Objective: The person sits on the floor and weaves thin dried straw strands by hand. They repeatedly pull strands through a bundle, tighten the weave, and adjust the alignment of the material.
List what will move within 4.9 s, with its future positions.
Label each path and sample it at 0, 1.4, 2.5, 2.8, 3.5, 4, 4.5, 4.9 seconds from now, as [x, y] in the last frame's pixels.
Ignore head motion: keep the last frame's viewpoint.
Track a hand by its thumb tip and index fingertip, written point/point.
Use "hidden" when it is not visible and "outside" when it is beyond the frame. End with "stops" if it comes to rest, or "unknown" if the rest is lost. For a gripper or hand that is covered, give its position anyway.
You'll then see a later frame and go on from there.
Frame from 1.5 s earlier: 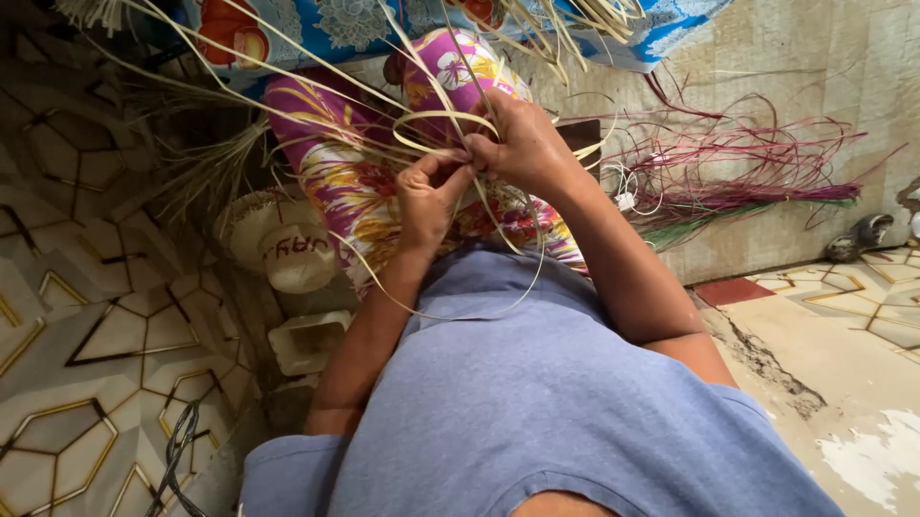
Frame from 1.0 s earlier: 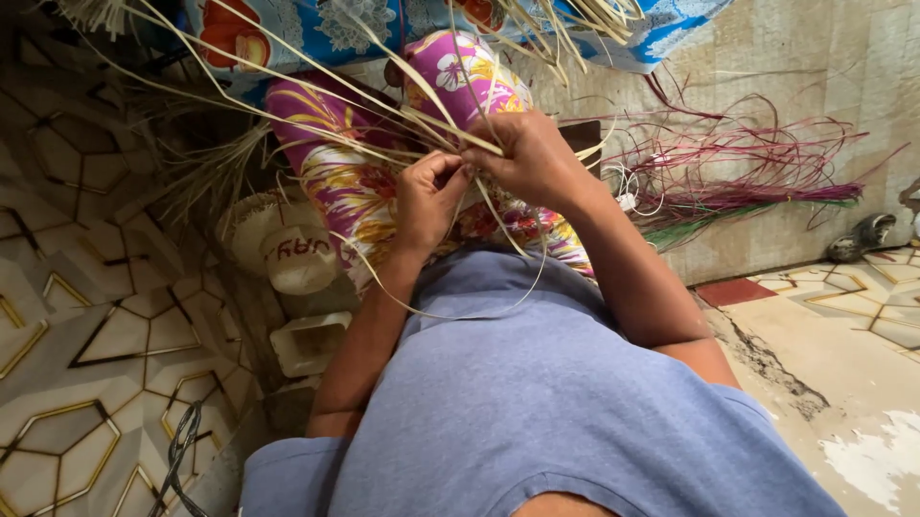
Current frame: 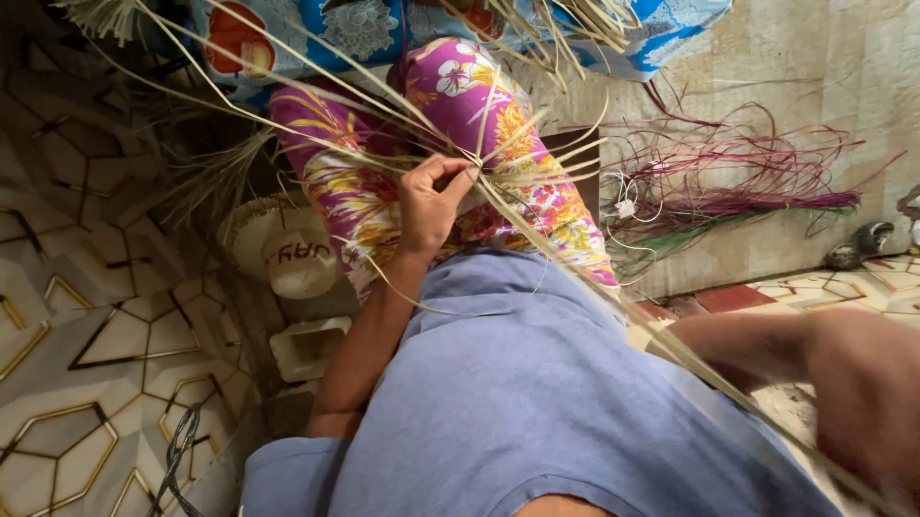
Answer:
bundle of dried straw strands being woven: [477, 169] [472, 163] [475, 171] [477, 168] [483, 199] [478, 161] [469, 159] [470, 152]
left hand: [475, 168]/[475, 168] [471, 161]/[464, 162] [452, 176]/[450, 175] [439, 171]/[435, 146] [276, 58]/[275, 68] [345, 118]/[331, 134] [450, 161]/[443, 145] [466, 158]/[469, 160]
right hand: [914, 443]/outside [479, 150]/[472, 199] [487, 169]/[489, 195] [489, 161]/[489, 189] [488, 200]/[505, 225] [480, 153]/[484, 184] [476, 152]/[480, 182] [471, 148]/[479, 177]

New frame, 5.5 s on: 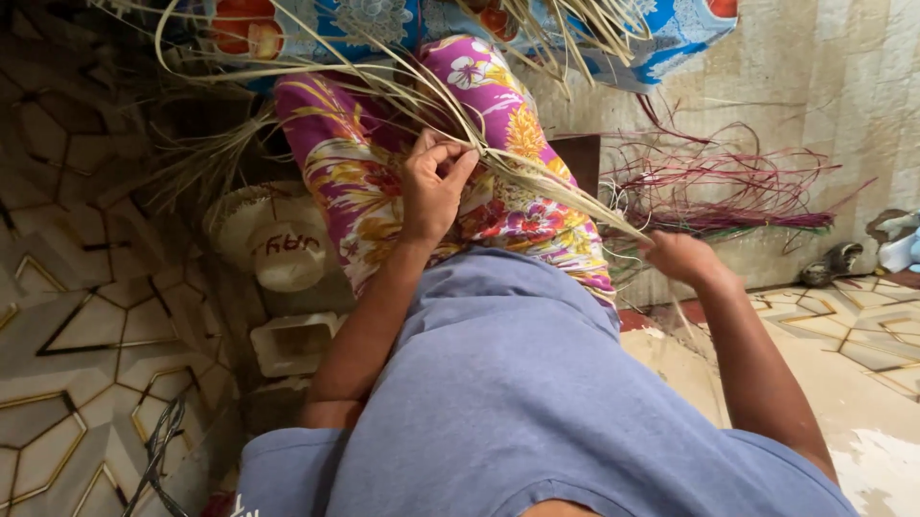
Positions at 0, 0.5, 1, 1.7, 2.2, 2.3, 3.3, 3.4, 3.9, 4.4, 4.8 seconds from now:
bundle of dried straw strands being woven: [480, 149] [484, 152] [494, 151] stops
left hand: [476, 154]/[476, 154] [482, 159]/[480, 154] [482, 160]/[481, 152] [492, 150]/[489, 146] [491, 147]/[490, 145] [490, 148]/[489, 148] [483, 140]/[484, 144] [484, 142]/[485, 144] [486, 150]/[488, 148] [490, 150]/[490, 139] [489, 149]/[492, 146]
right hand: [642, 256]/[649, 248] [575, 183]/[567, 165] [508, 169]/[512, 160] [507, 163]/[509, 163] [521, 156]/[483, 134] [516, 160]/[476, 138] [515, 136]/[518, 138] [512, 139]/[515, 138] [495, 140]/[488, 137] [475, 138]/[474, 136] [498, 136]/[500, 134]

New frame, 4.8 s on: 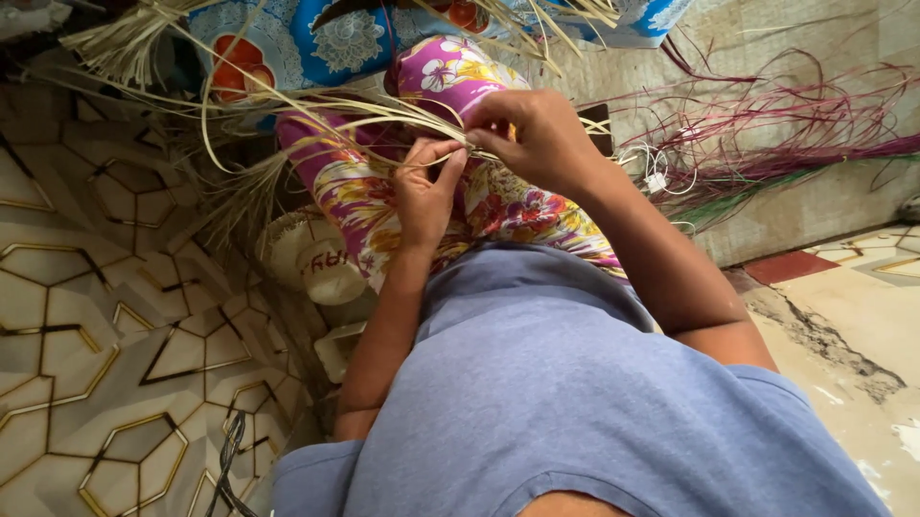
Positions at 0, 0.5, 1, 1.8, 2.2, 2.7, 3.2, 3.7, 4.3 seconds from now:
left hand: [463, 150]/[467, 146] [464, 156]/[466, 142] [460, 149]/[458, 141] [446, 156]/[445, 147] [456, 153]/[453, 149] [448, 148]/[446, 147] [455, 148]/[449, 141] [453, 145]/[450, 140] [450, 159]/[444, 152]
right hand: [465, 137]/[466, 134] [486, 155]/[491, 151] [479, 135]/[488, 153] [477, 126]/[476, 134] [466, 150]/[472, 155] [454, 162]/[463, 155] [475, 145]/[474, 136] [616, 223]/[626, 262] [630, 165]/[634, 158]

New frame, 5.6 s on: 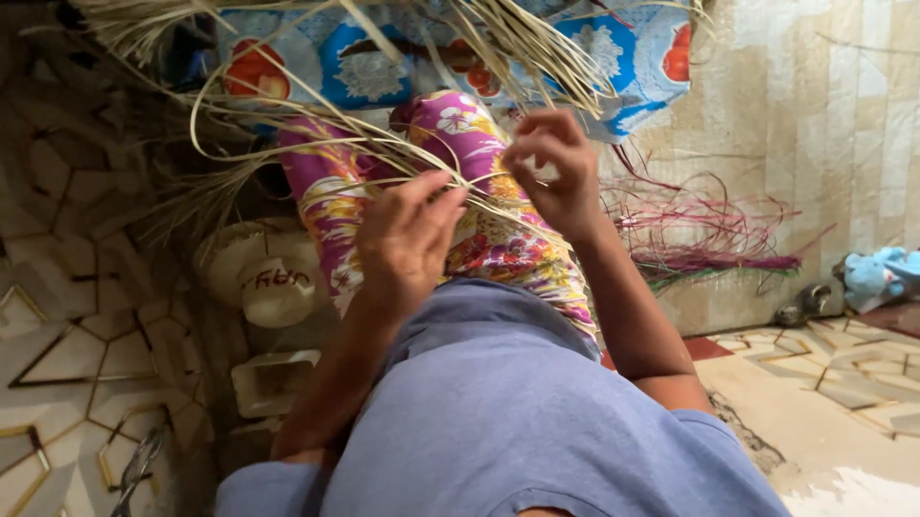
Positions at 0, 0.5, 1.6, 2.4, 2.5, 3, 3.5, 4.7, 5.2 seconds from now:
bundle of dried straw strands being woven: [466, 187] [456, 200] [450, 187] [435, 178] [435, 177] [438, 177] [444, 179] stops
left hand: [462, 207]/[464, 191] [439, 222]/[429, 231] [452, 198]/[452, 192] [432, 175]/[426, 185] [435, 188]/[430, 185] [436, 183]/[432, 180] [445, 187]/[446, 182] [441, 185]/[439, 183] [445, 185]/[447, 187]
right hand: [505, 155]/[502, 155] [468, 212]/[472, 212] [454, 193]/[461, 187] [434, 168]/[420, 172] [438, 180]/[424, 177] [445, 169]/[442, 173] [455, 196]/[452, 202] [458, 196]/[465, 193] [431, 174]/[441, 179]

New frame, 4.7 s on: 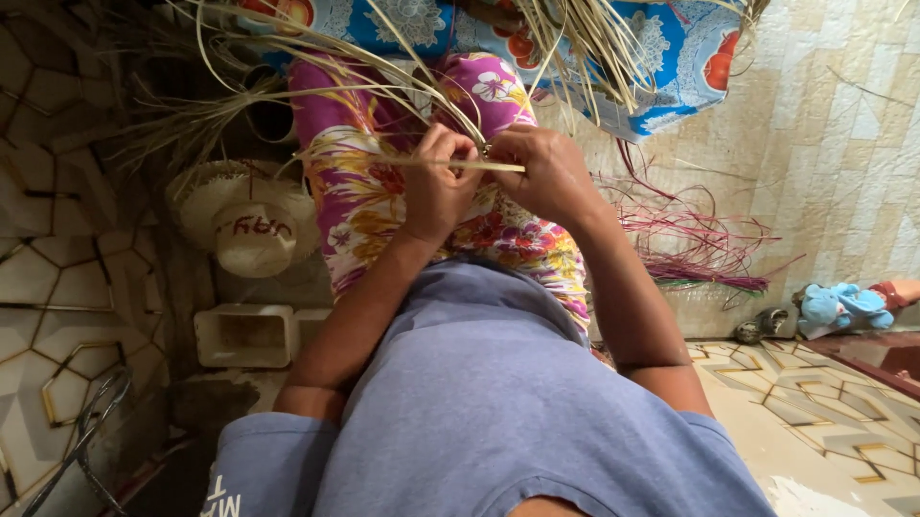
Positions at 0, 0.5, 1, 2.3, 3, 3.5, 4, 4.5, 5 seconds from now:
bundle of dried straw strands being woven: [483, 149] [481, 151] [482, 151] [491, 169] [493, 165] [489, 154] [490, 165] [491, 162] [491, 157]
left hand: [471, 153]/[470, 151] [476, 154]/[478, 157] [481, 150]/[479, 152] [487, 166]/[481, 175] [483, 165]/[484, 167] [485, 154]/[482, 159] [279, 45]/[294, 46] [214, 52]/[227, 48] [476, 160]/[476, 160]
right hand: [490, 168]/[497, 166] [467, 139]/[476, 147] [488, 140]/[500, 144] [839, 169]/[840, 217] [501, 146]/[502, 147] [495, 154]/[494, 179] [490, 170]/[507, 189] [493, 163]/[497, 188] [496, 160]/[496, 184]

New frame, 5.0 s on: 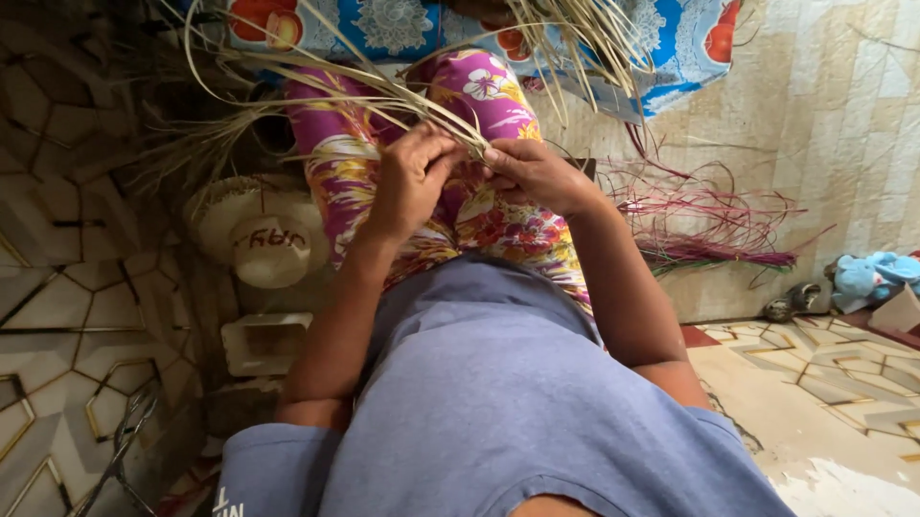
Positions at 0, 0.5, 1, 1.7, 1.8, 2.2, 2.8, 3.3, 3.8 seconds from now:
left hand: [466, 153]/[466, 153] [480, 157]/[474, 157] [476, 158]/[476, 158] [483, 152]/[476, 160] [484, 150]/[471, 160] [471, 161]/[465, 183] [480, 157]/[481, 153] [475, 157]/[469, 159] [477, 177]/[473, 163]
right hand: [486, 152]/[489, 176] [479, 151]/[488, 171] [482, 146]/[462, 146] [473, 146]/[467, 155] [456, 161]/[454, 161] [457, 163]/[444, 165] [491, 137]/[492, 137] [479, 159]/[476, 144] [488, 151]/[486, 144]

